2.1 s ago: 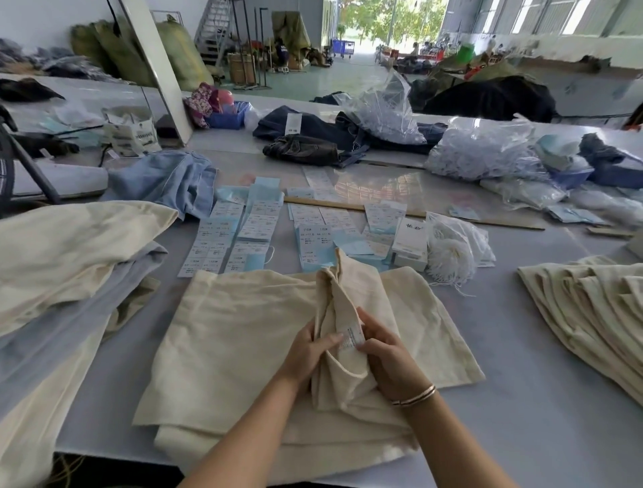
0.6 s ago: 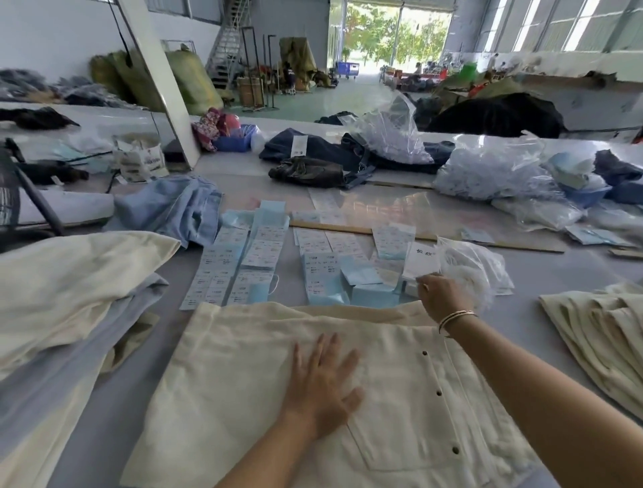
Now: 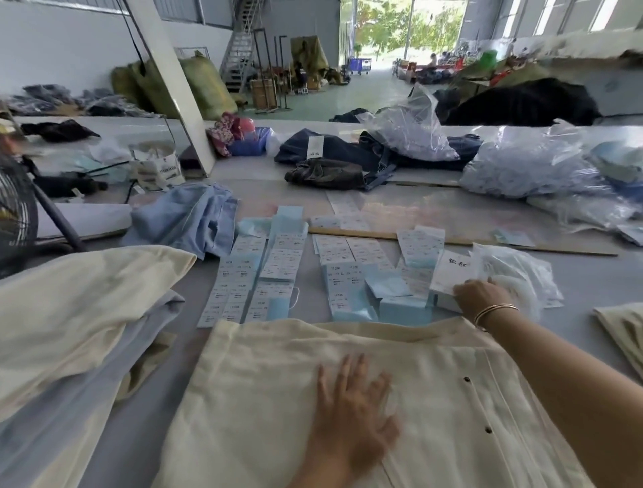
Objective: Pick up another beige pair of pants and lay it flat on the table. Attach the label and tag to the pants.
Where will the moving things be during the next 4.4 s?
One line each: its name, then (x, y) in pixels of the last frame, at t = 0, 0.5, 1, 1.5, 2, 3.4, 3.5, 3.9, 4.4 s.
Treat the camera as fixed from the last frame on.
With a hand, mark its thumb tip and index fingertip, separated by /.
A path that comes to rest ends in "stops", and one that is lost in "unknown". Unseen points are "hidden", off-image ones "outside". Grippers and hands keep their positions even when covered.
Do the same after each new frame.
beige pants: (367, 418) (368, 420) (361, 416) (380, 420) stops
white hang tag: (453, 274) (451, 273) (490, 251) (305, 348) (251, 333) (258, 350) (258, 344) stops
left hand: (395, 433)/(382, 403) (398, 439)/(386, 402) (394, 414)/(384, 386) (302, 335)/(312, 340) (239, 332)/(233, 336) (241, 337)/(236, 337) (240, 332)/(237, 333) (243, 343)/(238, 341) (241, 335)/(238, 336)
right hand: (467, 289)/(462, 291) (462, 286)/(461, 288) (505, 252)/(506, 259) (319, 409)/(321, 391) (264, 314)/(269, 317) (243, 290)/(243, 290) stops

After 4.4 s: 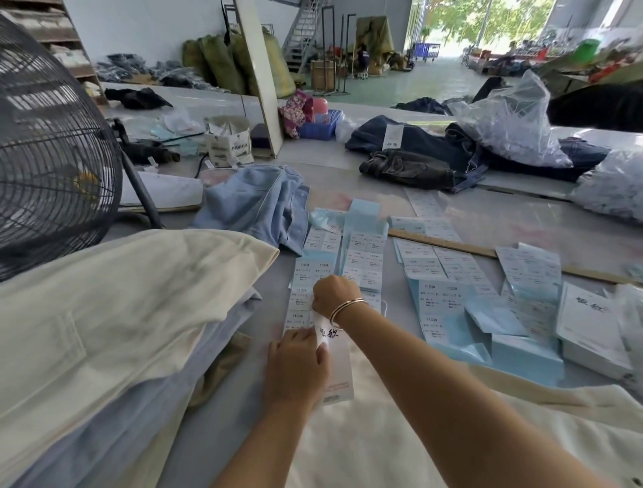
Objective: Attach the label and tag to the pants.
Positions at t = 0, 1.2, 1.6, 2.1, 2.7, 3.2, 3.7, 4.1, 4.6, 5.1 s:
white hang tag: (336, 362) (334, 353) (409, 380) (424, 413) (424, 414) (417, 397) (496, 407) (521, 435) stops
small sticker label: (321, 302) (413, 277) (513, 380) (445, 425) (435, 422) (469, 421) (503, 420) (527, 444) stops
left hand: (320, 349)/(315, 349) (319, 346)/(315, 344) (388, 366)/(402, 370) (402, 389)/(421, 396) (429, 393)/(431, 402) (426, 397)/(428, 402) (502, 402)/(496, 417) (520, 422)/(492, 420) stops
right hand: (319, 293)/(321, 295) (421, 266)/(422, 268) (538, 407)/(538, 412) (451, 450)/(447, 445) (438, 453)/(442, 453) (423, 470)/(410, 450) (620, 422)/(605, 404) outside outside outside

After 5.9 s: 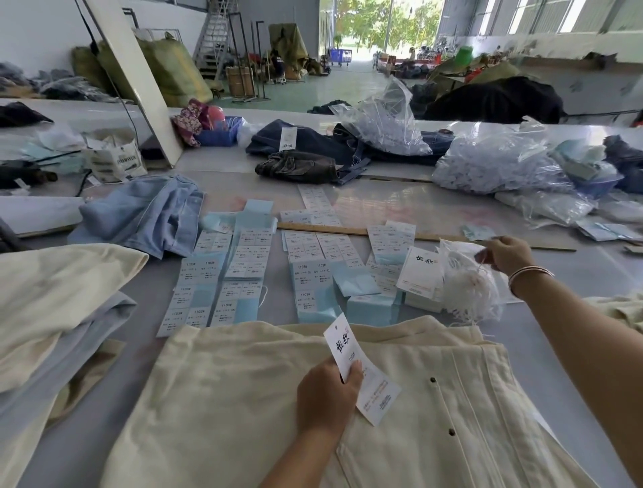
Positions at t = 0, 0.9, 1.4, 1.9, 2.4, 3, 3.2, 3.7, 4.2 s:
white hang tag: (362, 368) (361, 369) (361, 368) (343, 363) (315, 388) (330, 427) (334, 423) (337, 426) (332, 442)
small sticker label: (366, 373) (365, 374) (366, 373) (347, 367) (318, 391) (331, 419) (335, 417) (335, 423) (334, 432)
white tag string: hidden hidden (469, 280) (421, 296) (372, 341) (364, 371) (363, 368) (352, 368) (354, 378)
left hand: (356, 357)/(345, 362) (354, 356)/(344, 361) (354, 355)/(343, 361) (341, 359)/(345, 362) (328, 337)/(335, 363) (353, 367)/(358, 389) (352, 366)/(330, 343) (355, 371)/(349, 372) (348, 367)/(345, 375)
right hand: (484, 243)/(478, 249) (474, 281)/(484, 281) (469, 280)/(481, 285) (415, 286)/(416, 291) (367, 343)/(361, 345) (361, 373)/(350, 375) (358, 375)/(349, 378) (358, 379)/(348, 376) (416, 364)/(412, 348)

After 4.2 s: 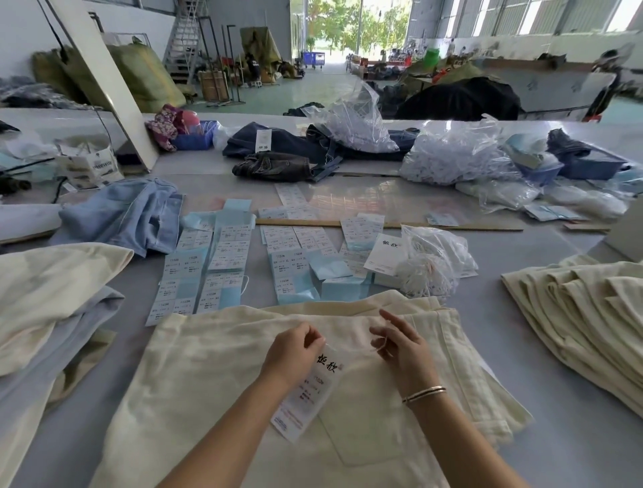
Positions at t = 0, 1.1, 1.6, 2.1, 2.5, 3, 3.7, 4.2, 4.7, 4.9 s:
beige pants: (327, 402) (296, 409) (288, 405) (285, 404) (284, 408) (288, 408) stops
white hang tag: (308, 394) (495, 387) (541, 384) (540, 395) (538, 399) (520, 399) (482, 413) (472, 417) stops
small sticker label: (311, 390) (486, 385) hidden hidden hidden hidden hidden hidden hidden hidden
white tag string: (328, 344) (482, 403) (475, 396) (462, 388) (462, 392) (454, 376) (467, 359) stops
left hand: (323, 336)/(319, 342) (491, 414)/(476, 408) (468, 401)/(471, 399) (456, 393)/(459, 384) (453, 390)/(455, 392) (430, 356)/(443, 367) (454, 355)/(463, 372) (458, 351)/(473, 362) stops
right hand: (380, 328)/(376, 315) (489, 350)/(489, 349) (474, 406)/(475, 407) (466, 403)/(474, 411) (465, 406)/(468, 407) (518, 381)/(502, 362) (469, 359)/(468, 339) (471, 346)/(470, 330) stops

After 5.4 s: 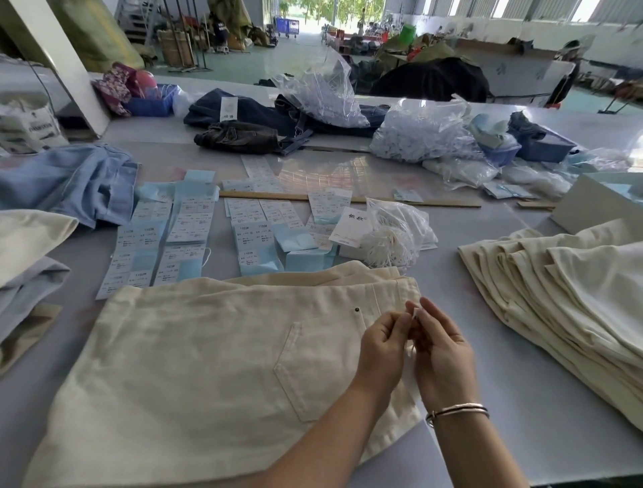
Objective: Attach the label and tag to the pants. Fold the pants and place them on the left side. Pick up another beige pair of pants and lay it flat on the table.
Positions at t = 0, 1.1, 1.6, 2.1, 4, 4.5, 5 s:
beige pants: (241, 374) (259, 375) (208, 398) hidden hidden hidden hidden
white hang tag: (411, 367) (444, 405) (444, 405) hidden hidden hidden hidden
left hand: (410, 314)/(424, 322) (201, 314)/(185, 290) (149, 315)/(130, 276) unknown
right hand: (417, 312)/(416, 299) (478, 318)/(478, 297) (193, 313)/(152, 249) unknown

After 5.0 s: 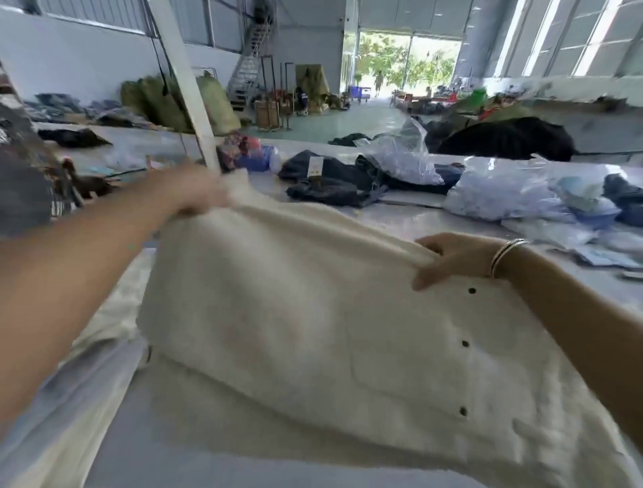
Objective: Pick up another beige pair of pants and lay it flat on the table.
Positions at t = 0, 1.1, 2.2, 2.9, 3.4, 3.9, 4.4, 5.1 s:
beige pants: hidden (325, 379) (299, 380) (298, 377) (294, 377) (298, 377) (293, 380) (358, 405)

